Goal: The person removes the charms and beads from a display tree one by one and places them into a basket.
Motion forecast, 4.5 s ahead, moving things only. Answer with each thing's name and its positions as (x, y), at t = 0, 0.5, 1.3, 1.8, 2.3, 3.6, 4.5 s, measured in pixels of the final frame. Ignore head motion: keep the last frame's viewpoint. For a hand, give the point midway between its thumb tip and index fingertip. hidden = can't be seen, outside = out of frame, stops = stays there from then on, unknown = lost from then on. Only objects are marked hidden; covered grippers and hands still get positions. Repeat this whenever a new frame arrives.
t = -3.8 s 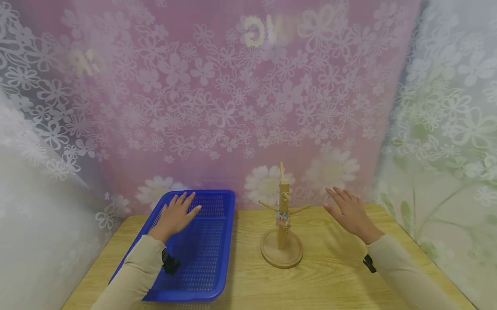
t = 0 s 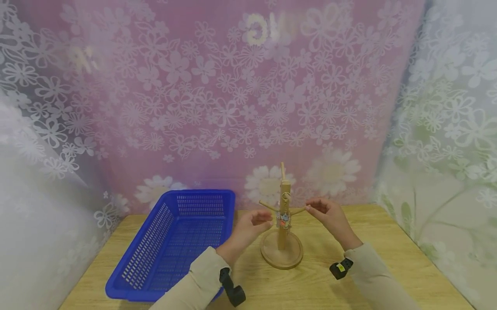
white bead bracelet: (278, 214) (278, 214) (278, 214) (278, 215) (278, 216) (271, 213) (263, 208)
left hand: (277, 218) (279, 220) (281, 220) (283, 219) (284, 221) (277, 212) (269, 205)

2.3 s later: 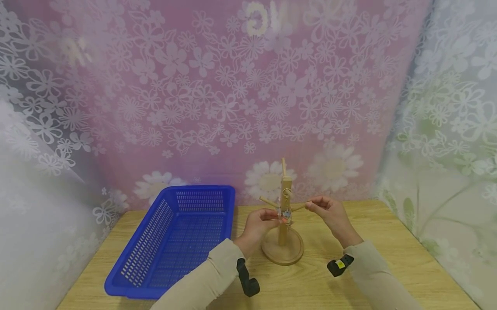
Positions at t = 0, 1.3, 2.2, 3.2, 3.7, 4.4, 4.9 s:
white bead bracelet: (279, 212) (272, 209) (263, 205) (250, 196) (238, 195) (221, 201) (213, 206)
left hand: (285, 218) (277, 208) (270, 201) (257, 192) (244, 194) (225, 199) (217, 203)

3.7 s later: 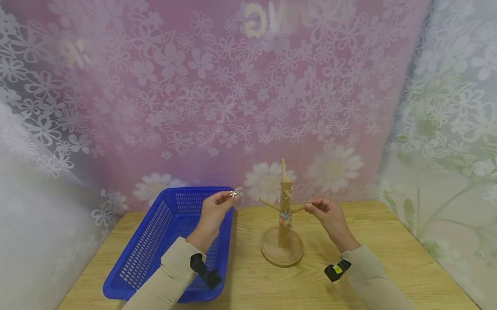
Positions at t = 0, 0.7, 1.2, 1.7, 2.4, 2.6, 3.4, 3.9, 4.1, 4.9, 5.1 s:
white bead bracelet: (237, 197) (220, 203) (213, 208) (213, 212) (202, 221) (203, 225) (210, 245) stops
left hand: (243, 195) (224, 200) (216, 205) (216, 209) (209, 213) (210, 219) (213, 213) (221, 210) (225, 208) (254, 214) (261, 218)

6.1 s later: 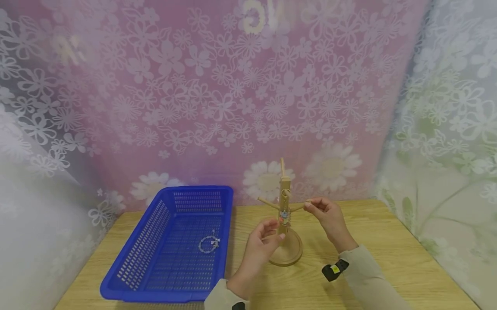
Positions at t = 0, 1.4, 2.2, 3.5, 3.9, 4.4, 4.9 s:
blue and pink cartoon keychain: (284, 215) (284, 216) (284, 215) (287, 218) (289, 217) (292, 213) (293, 210)
left hand: (286, 227) (289, 224) (288, 219) (291, 222) (292, 220) (296, 216) (297, 213)

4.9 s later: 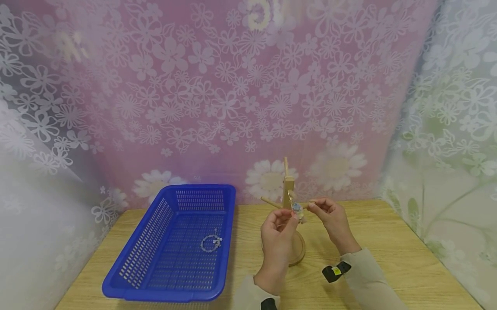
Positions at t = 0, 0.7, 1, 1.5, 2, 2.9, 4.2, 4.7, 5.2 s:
blue and pink cartoon keychain: (297, 210) (293, 201) (290, 197) (284, 194) (274, 190) (233, 187) (211, 197) (209, 203) (204, 207)
left hand: (301, 213) (297, 206) (294, 202) (287, 198) (277, 193) (237, 190) (215, 198) (212, 202) (206, 205)
right hand: (313, 204) (314, 203) (314, 204) (313, 204) (313, 203) (314, 203) (318, 214) (316, 218) (315, 221)

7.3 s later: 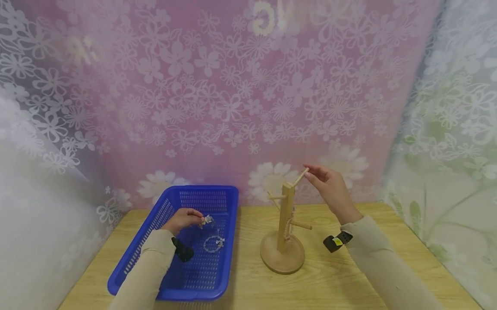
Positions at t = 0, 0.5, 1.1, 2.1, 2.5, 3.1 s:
blue and pink cartoon keychain: (206, 221) (206, 227) (205, 236) (205, 236) (205, 236) hidden
left hand: (210, 219) (209, 224) (211, 219) (230, 208) (243, 213) (260, 216)
right hand: (309, 169) (308, 173) (316, 175) (316, 177) stops

